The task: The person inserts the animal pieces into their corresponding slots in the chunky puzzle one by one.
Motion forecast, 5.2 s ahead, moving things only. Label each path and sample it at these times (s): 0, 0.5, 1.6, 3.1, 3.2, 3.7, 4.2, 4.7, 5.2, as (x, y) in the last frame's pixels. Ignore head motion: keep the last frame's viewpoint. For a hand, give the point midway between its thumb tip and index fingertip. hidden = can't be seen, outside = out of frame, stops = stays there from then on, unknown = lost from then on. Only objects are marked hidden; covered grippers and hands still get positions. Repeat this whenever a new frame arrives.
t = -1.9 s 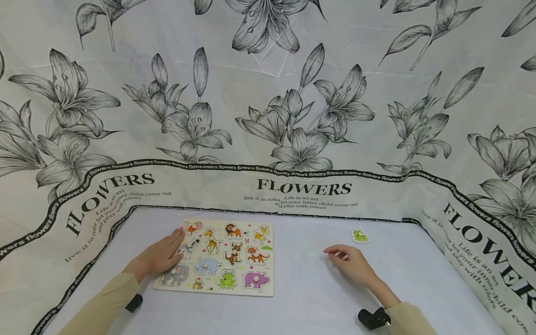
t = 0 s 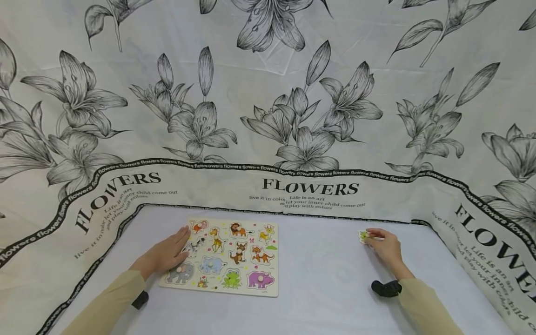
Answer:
green frog puzzle piece: (367, 237) (366, 237) (366, 237) (356, 236) (353, 235) (343, 240) (332, 243) (320, 245) (309, 249)
right hand: (374, 234) (374, 234) (375, 236) (367, 232) (364, 232) (354, 237) (344, 239) (331, 243) (319, 246)

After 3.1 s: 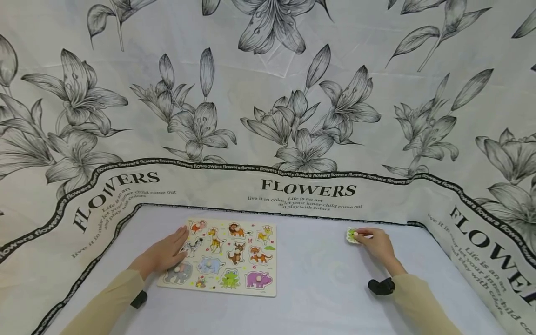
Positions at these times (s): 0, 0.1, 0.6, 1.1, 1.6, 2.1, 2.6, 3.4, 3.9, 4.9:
green frog puzzle piece: (353, 236) (350, 236) (341, 241) (330, 244) (318, 246) (307, 250) (295, 255) (274, 262) (257, 268) (233, 277)
right hand: (364, 233) (361, 233) (351, 238) (341, 240) (328, 243) (317, 246) (304, 251) (282, 258) (265, 264) (243, 274)

